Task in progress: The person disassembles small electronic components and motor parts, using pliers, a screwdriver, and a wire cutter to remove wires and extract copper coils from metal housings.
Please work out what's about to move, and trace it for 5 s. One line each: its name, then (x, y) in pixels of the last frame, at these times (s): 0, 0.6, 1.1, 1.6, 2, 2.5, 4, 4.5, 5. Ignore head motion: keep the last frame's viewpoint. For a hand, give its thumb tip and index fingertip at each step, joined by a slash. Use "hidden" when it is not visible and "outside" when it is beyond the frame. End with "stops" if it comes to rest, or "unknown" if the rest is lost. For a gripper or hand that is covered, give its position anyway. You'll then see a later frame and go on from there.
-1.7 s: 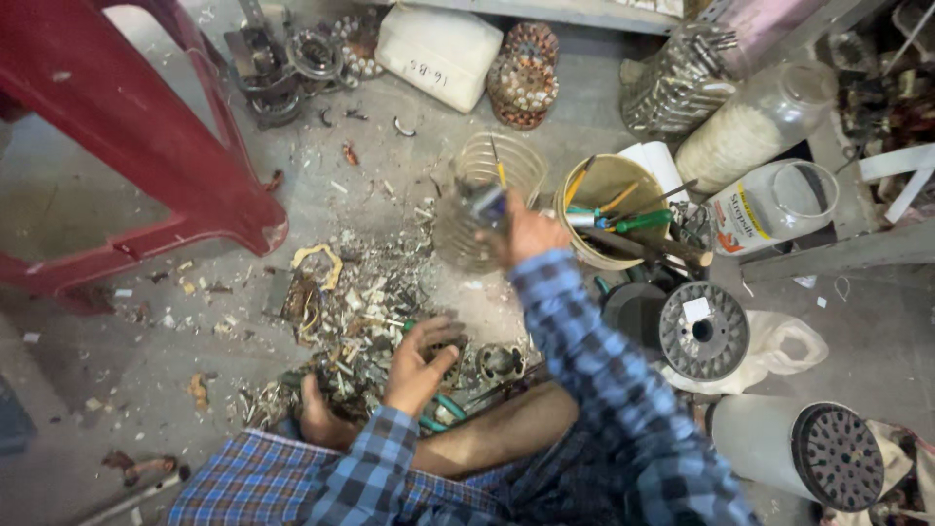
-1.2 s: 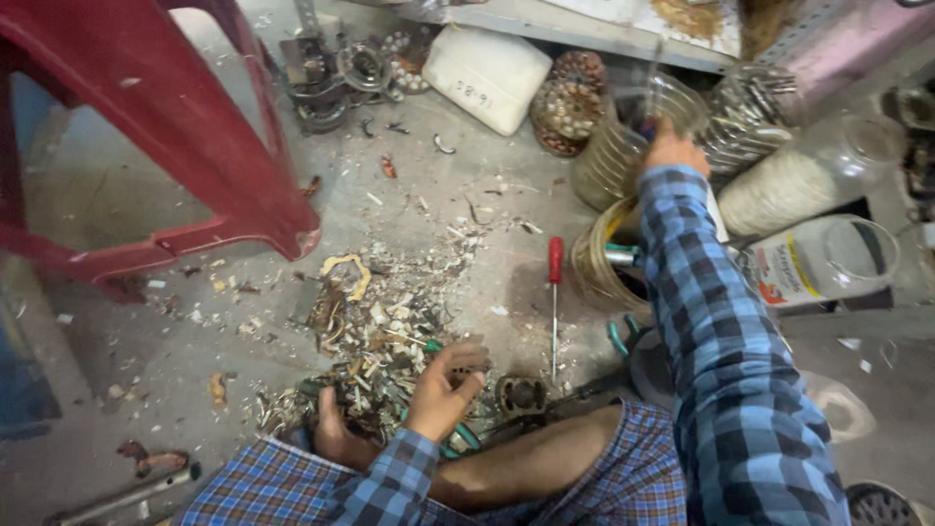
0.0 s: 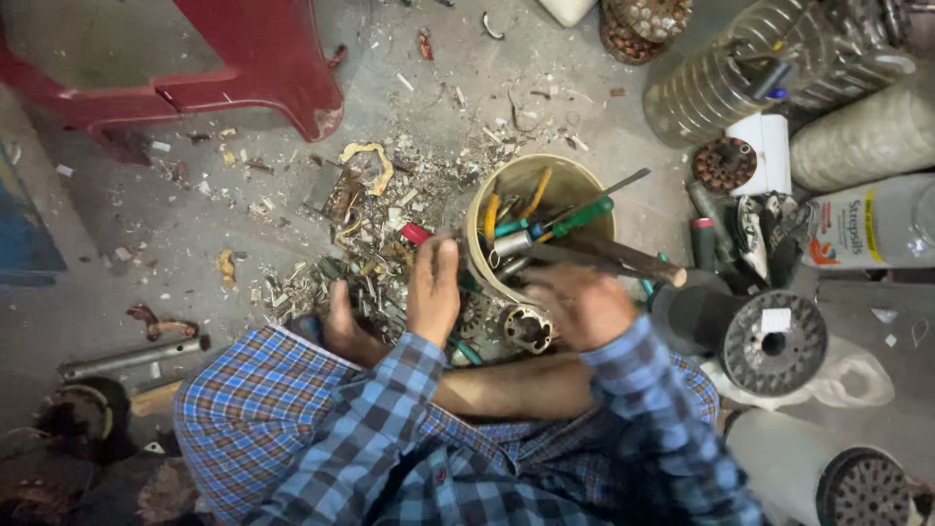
bunch of hand tools with colored handles: (533, 222) (544, 217) (598, 206) (534, 322) (507, 321) (526, 344) (459, 294) (462, 293) (469, 290)
wooden-handled hammer: (621, 259) (621, 259) (589, 261) (566, 262) (572, 255) (523, 173) stops
left hand: (447, 244)/(449, 234) (450, 250)/(447, 240) (515, 300)/(518, 298) (552, 374)/(563, 355) (483, 352)/(492, 326) (463, 304)/(515, 316) (485, 308)/(489, 281) (488, 311)/(491, 283) (480, 303)/(495, 285)
right hand: (527, 295)/(524, 270) (541, 237)/(549, 232) (638, 282)/(653, 239) (542, 390)/(561, 328) (537, 401)/(554, 343) (510, 361)/(523, 325) (553, 224)/(554, 222) (625, 229)/(616, 211) (934, 22)/outside

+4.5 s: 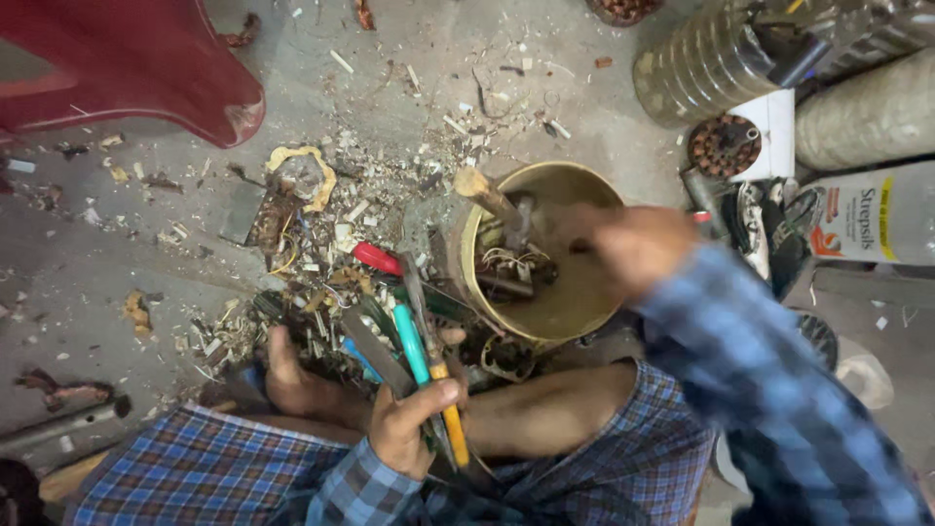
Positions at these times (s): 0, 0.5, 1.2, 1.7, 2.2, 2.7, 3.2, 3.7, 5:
bunch of hand tools with colored handles: (416, 365) (435, 367) (424, 379) (412, 383) (432, 365) (570, 352) (646, 316) (561, 282) (561, 282)
left hand: (449, 384)/(454, 336) (439, 376)/(459, 338) (431, 370)/(472, 319) (439, 394)/(460, 314) (427, 387)/(460, 335) (545, 335)/(549, 343) (539, 354)/(539, 303) (368, 364)/(378, 349) (329, 338)/(324, 330)
right hand: (609, 261)/(599, 236) outside (537, 425)/(530, 382) (485, 462)/(477, 442) (459, 488)/(430, 437) (481, 500)/(448, 484) (528, 425)/(511, 446) (493, 383)/(473, 361) (387, 376)/(393, 328)

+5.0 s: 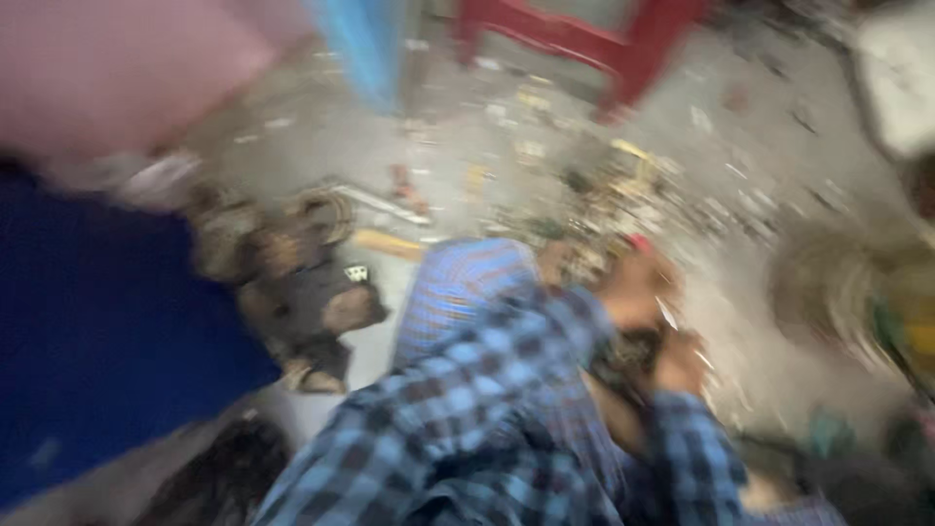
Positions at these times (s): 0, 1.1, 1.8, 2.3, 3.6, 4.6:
square stator with copper coils: hidden hidden (741, 315) (777, 376) (865, 401) (763, 367)
hollow motor core with cream lining: (719, 403) (719, 403) (719, 403) (719, 403) (698, 307) hidden
left hand: (670, 288)/(666, 280) (633, 233)/(622, 237) (719, 280)/(712, 261) (754, 327)/(757, 326) (704, 342)/(708, 291) (750, 359)/(729, 322)
right hand: (628, 354)/(667, 324) (640, 241)/(684, 207) (704, 349)/(794, 304) (726, 387)/(823, 355) (809, 401)/(876, 393) (697, 375)/(783, 367)

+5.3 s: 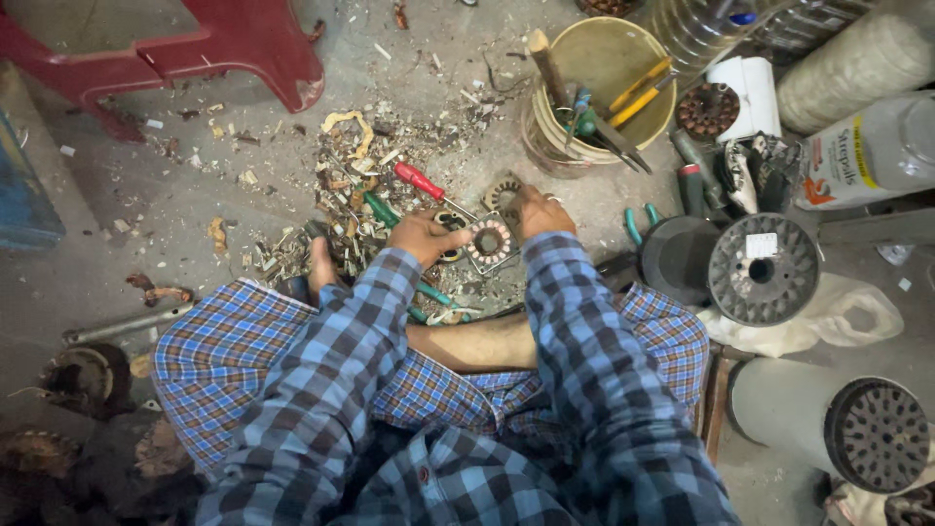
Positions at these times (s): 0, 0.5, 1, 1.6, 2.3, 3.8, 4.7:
red-handled screwdriver: (437, 193) (437, 193) (437, 193) (437, 193) (429, 166) (305, 138) (381, 131)
bare slotted stator core: (505, 196) (532, 264) (521, 257) (514, 272) stops
left hand: (470, 239)/(454, 239) (466, 238)/(455, 239) (464, 235)/(449, 238) (427, 200)/(421, 196) (459, 181)/(460, 177) (352, 188)/(351, 170) (383, 203)/(380, 171)
right hand: (516, 220)/(518, 206) (527, 278)/(543, 273) (511, 267)/(510, 261) (510, 213)/(505, 203) (482, 199)/(484, 187) (480, 330)/(472, 318) (447, 314)/(458, 302)

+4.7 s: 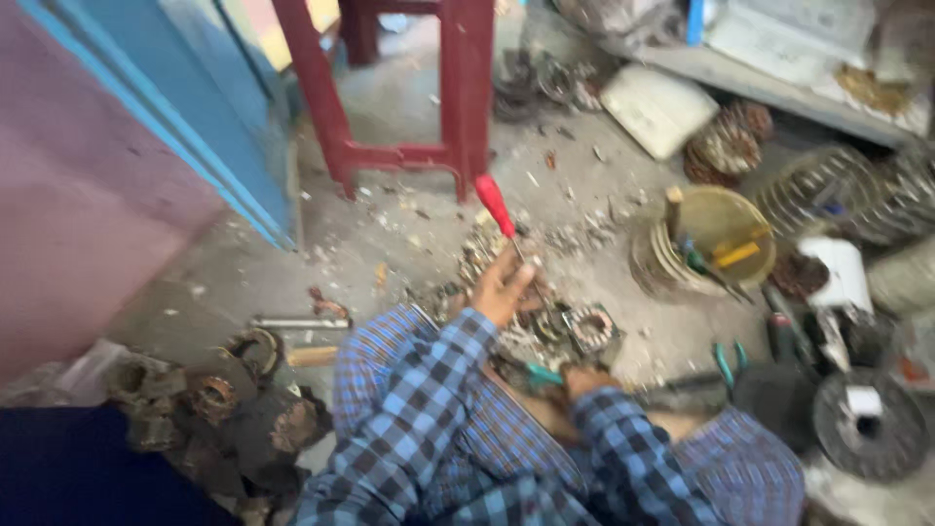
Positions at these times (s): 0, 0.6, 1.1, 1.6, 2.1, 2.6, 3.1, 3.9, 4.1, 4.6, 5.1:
red-handled screwdriver: (505, 226) (595, 264) (599, 272) (601, 273) (602, 277) (602, 280) (600, 282) (598, 284) (599, 286) (599, 284) (581, 274)
teal-handled wire cutters: (544, 376) (800, 399) (767, 368) (724, 327) (658, 265) (742, 226) (751, 237) (679, 250) (673, 256) (713, 273) (694, 257)
left hand: (530, 271)/(529, 249) (596, 298)/(594, 290) (599, 305)/(591, 295) (601, 305)/(596, 293) (599, 308)/(593, 293) (599, 311)/(592, 296) (598, 309)/(593, 298) (599, 311)/(594, 298) (599, 312)/(596, 296) (598, 311)/(599, 294) (590, 303)/(588, 295)
right hand: (550, 383)/(559, 376) (783, 487)/(759, 466) (767, 469)/(750, 413) (707, 379)/(751, 339) (696, 318)/(678, 237) (705, 311)/(673, 229) (751, 291)/(789, 216) (710, 293)/(712, 221) (686, 303)/(684, 230) (667, 333)/(650, 262) (704, 312)/(707, 215)

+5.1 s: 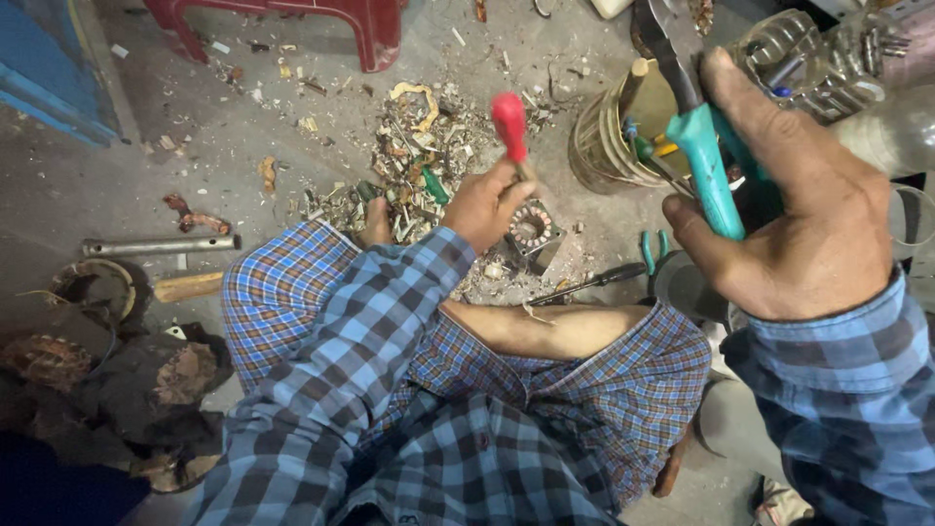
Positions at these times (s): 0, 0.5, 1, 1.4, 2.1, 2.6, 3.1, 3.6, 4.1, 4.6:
red-handled screwdriver: (517, 152) (531, 160) (534, 159) (534, 158) (531, 157) (529, 150) (532, 169) stops
teal-handled wire cutters: (694, 129) (690, 156) (671, 139) (635, 140) (643, 127) (725, 173) (703, 203) (687, 204) (647, 184) (596, 158)
right hand: (677, 204)/(718, 62) (674, 230)/(717, 106) (668, 221)/(697, 86) (641, 225)/(645, 106) (651, 217)/(665, 92) (693, 242)/(757, 126) (676, 269)/(730, 160) (668, 273)/(714, 166) (644, 253)/(672, 141) (617, 230)/(602, 129)

